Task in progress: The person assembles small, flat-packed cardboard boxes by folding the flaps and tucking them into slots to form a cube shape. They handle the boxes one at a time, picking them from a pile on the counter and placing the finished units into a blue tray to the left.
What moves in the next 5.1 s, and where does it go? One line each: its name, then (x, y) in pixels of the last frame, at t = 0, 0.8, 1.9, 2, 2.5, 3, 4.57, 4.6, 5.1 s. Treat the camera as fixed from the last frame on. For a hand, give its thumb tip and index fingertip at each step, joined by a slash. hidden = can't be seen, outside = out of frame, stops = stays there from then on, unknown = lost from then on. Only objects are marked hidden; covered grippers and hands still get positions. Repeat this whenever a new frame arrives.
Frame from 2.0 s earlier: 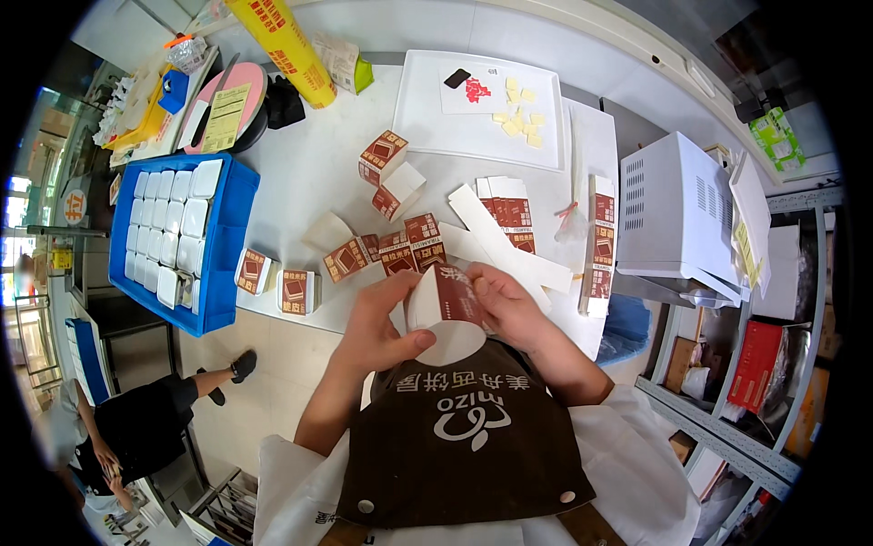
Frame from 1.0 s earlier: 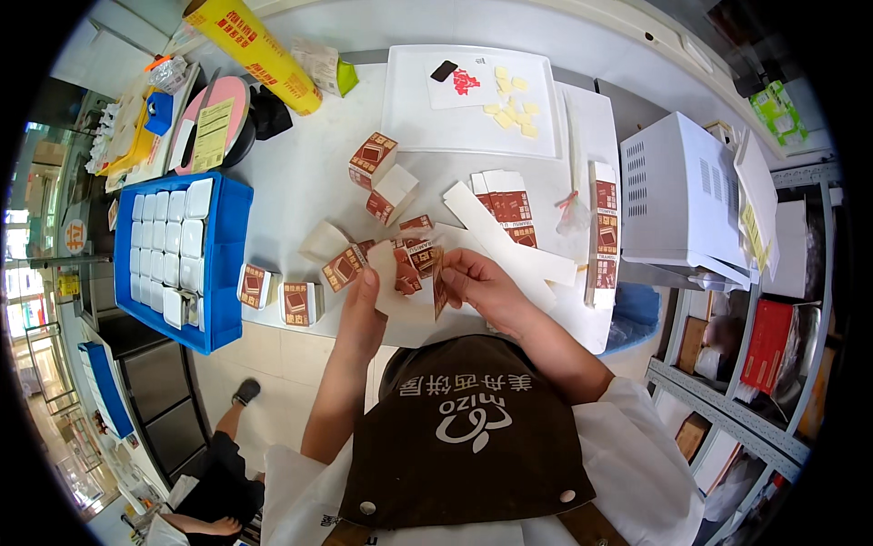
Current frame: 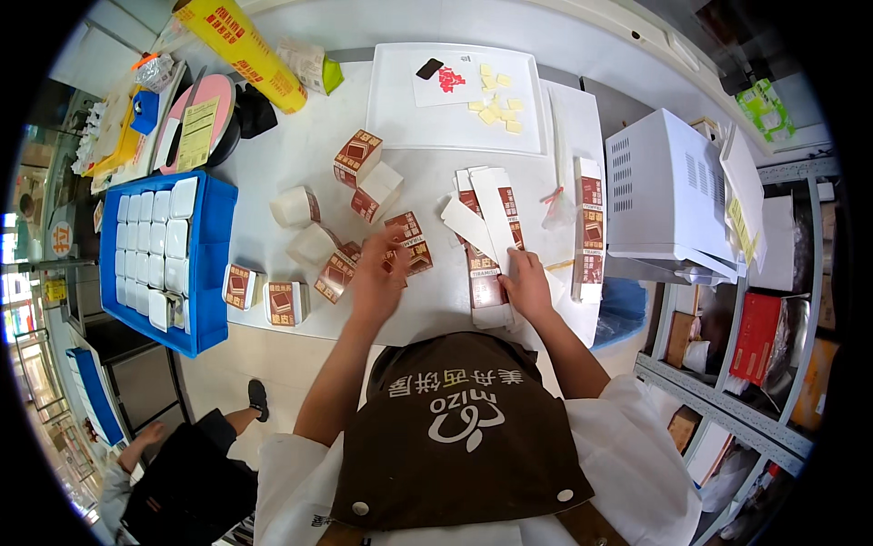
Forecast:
red-brown printed cardboard sleeve: (468, 227) (403, 262) (436, 332) (439, 335) (451, 324) (444, 298) (281, 214) stops
red-brown printed cardboard sleeve: (495, 225) (474, 236) (474, 236) (474, 236) (474, 236) (474, 236) (403, 271) (400, 272) (420, 370)
left hand: (406, 253)/(401, 233) (359, 223)/(370, 206) (418, 315)/(420, 323) (423, 319)/(426, 328) (460, 325)/(452, 278) (393, 319)/(406, 258) (342, 214)/(374, 205) (343, 213)/(380, 205) (323, 283)/(332, 301)
right hand: (504, 276)/(513, 253) (495, 304)/(495, 297) (456, 322)/(449, 289) (453, 312)/(449, 288) (462, 278)/(457, 264) (496, 270)/(461, 268) (460, 293)/(461, 291) (452, 298)/(454, 295) (525, 328)/(503, 344)

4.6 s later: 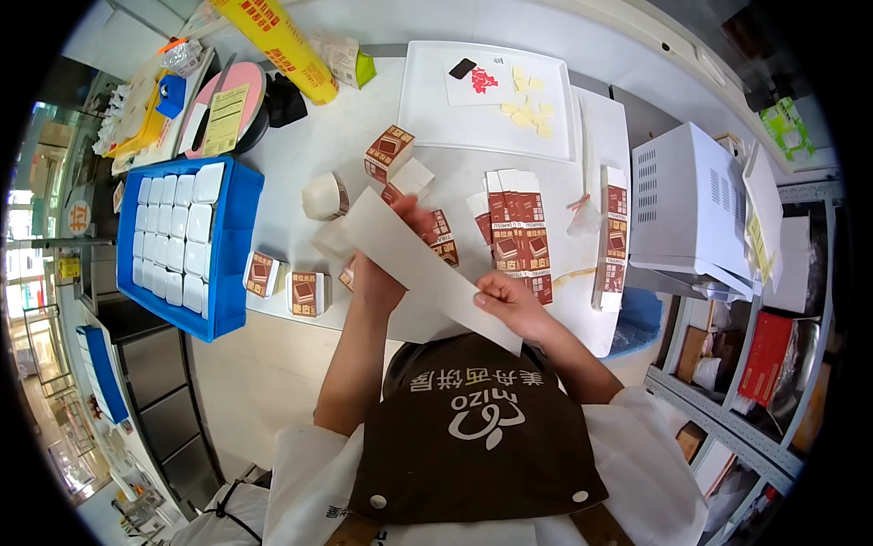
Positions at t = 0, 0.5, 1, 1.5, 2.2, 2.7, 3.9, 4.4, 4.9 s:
red-brown printed cardboard sleeve: (430, 270) (448, 370) (441, 345) (455, 344) (451, 316) (462, 308) (331, 201) (324, 209) (324, 209)
red-brown printed cardboard sleeve: hidden hidden hidden hidden hidden hidden (507, 259) (504, 260) (453, 272)
left hand: (374, 209)/(411, 203) (353, 278)/(361, 296) (410, 287)/(397, 306) (447, 305)/(431, 320) (432, 324)/(413, 249) (433, 305)/(440, 270) (350, 226)/(335, 206) (496, 290)/(492, 267) (365, 217)/(433, 188)
right hand: (477, 299)/(478, 296) (550, 332)/(527, 347) (461, 347)/(483, 340) (462, 309)/(479, 315) (490, 305)/(468, 305) (505, 263)/(496, 267) (527, 296)/(543, 269) (534, 310)/(547, 281) (518, 319)/(505, 301)

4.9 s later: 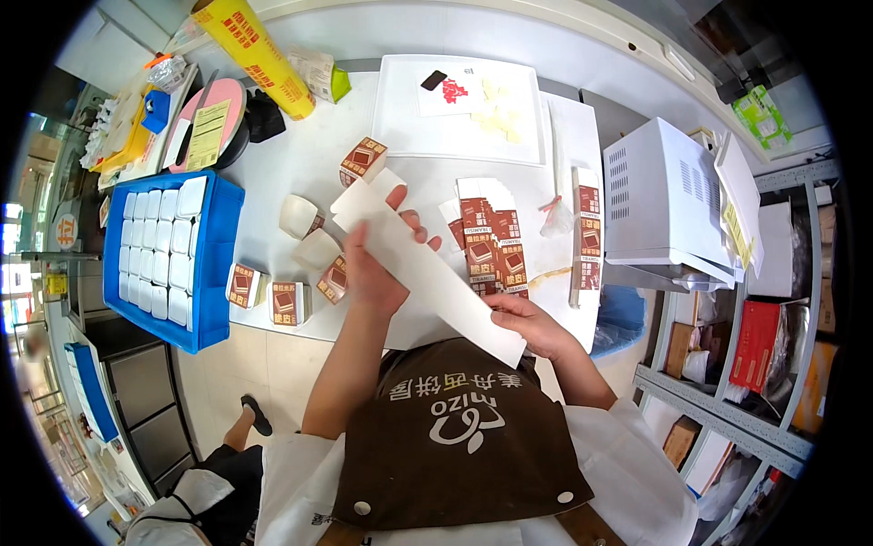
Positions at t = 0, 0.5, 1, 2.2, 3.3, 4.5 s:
red-brown printed cardboard sleeve: (428, 276) (439, 357) (429, 333) (447, 310) (419, 280) (272, 227)
left hand: (339, 220)/(404, 192) (384, 278)/(413, 279) (403, 301)/(387, 322) (462, 338)/(445, 275) (364, 272)/(401, 254) (276, 244)/(260, 238)
right hand: (494, 318)/(480, 302) (500, 325)/(486, 329) (451, 340)/(472, 332) (465, 257)/(461, 280) (463, 277)/(442, 278) (506, 298)/(531, 277)

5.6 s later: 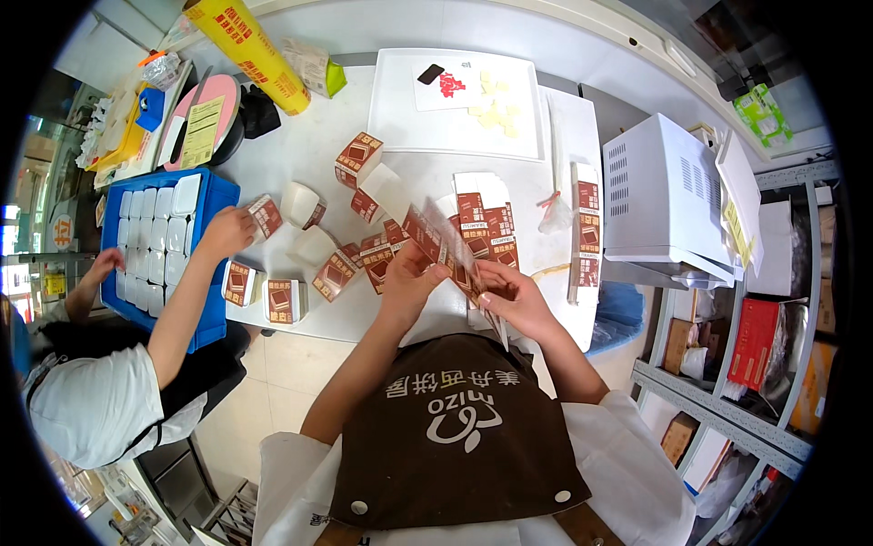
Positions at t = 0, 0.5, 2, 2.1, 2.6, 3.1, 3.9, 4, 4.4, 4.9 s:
red-brown printed cardboard sleeve: (447, 254) (407, 271) (422, 398) (420, 377) (405, 362) (417, 369) (422, 344) (417, 333) (423, 338) (433, 298)
red-brown printed cardboard sleeve: (471, 273) (485, 252) stops
left hand: (448, 266)/(440, 234) (360, 246)/(390, 234) (346, 369)/(376, 378) (371, 325)/(391, 338) (382, 328)/(386, 330) (395, 340)/(392, 351) (407, 336)/(395, 337) (422, 345)/(402, 318) (430, 363)/(410, 309) (415, 320)/(429, 286)
right hand: (479, 298)/(478, 265) (481, 314)/(470, 283) (465, 329)/(480, 347) (438, 344)/(459, 345) (418, 358)/(435, 351) (418, 356)/(433, 350) (421, 316)/(433, 319) (425, 303)/(435, 308) (422, 304)/(429, 310) (464, 248)/(458, 268)

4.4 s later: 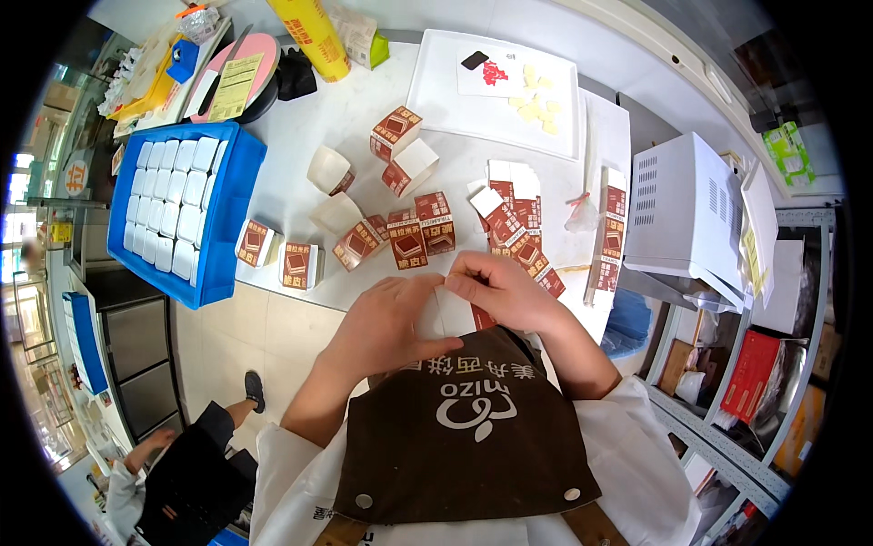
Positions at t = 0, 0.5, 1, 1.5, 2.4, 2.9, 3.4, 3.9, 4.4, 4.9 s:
red-brown printed cardboard sleeve: (453, 315) (476, 273) (443, 260) (423, 222) (358, 160) stops
red-brown printed cardboard sleeve: (517, 240) (517, 240) (517, 240) (517, 240) (503, 221) (503, 231) (439, 258) (412, 352) (419, 309) (438, 321)
red-brown printed cardboard sleeve: (348, 233) (348, 233) (348, 233) (338, 224) (262, 165) (272, 159) stops
red-brown printed cardboard sleeve: (406, 242) (406, 242) (406, 242) (406, 242) (280, 182) stops
left hand: (452, 343)/(439, 285) (449, 295)/(462, 264) (400, 255)/(426, 255) (358, 256)/(364, 252) (258, 200)/(284, 203) (274, 241)/(256, 235) (389, 235)/(414, 224) (339, 237)/(349, 266) (390, 270)/(389, 288) (431, 303)/(402, 312)
right hand: (452, 281)/(457, 290) (504, 229)/(494, 249) (481, 243)/(466, 245) (415, 244)/(421, 211) (487, 237)/(487, 216) (522, 276)/(536, 259) (485, 274)/(487, 267) (498, 322)/(496, 316) (451, 318)/(434, 274) (448, 291)/(445, 267)

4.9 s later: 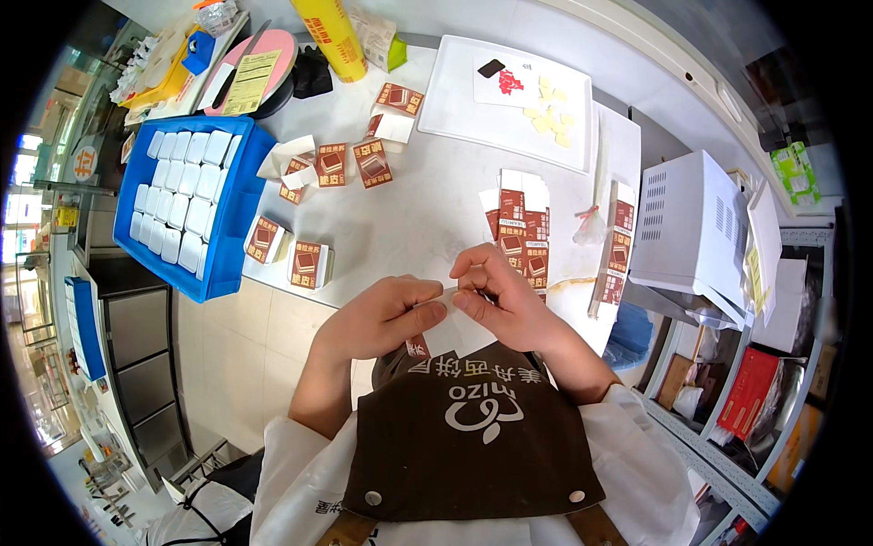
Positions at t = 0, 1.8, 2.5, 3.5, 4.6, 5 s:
red-brown printed cardboard sleeve: (450, 328) (437, 257) (379, 219) stops
red-brown printed cardboard sleeve: hidden (537, 242) (537, 258) (468, 261) (454, 304) (451, 306)
left hand: (443, 309)/(413, 317) (374, 238)/(393, 242) (375, 253)/(391, 267) (409, 223)/(449, 213) (419, 272)/(425, 274) (433, 291)/(433, 301)
right hand: (459, 298)/(458, 275) (491, 265)/(492, 256) (528, 279)/(545, 262) (494, 276)/(495, 283) (477, 305)/(507, 305) (472, 301)/(501, 303)

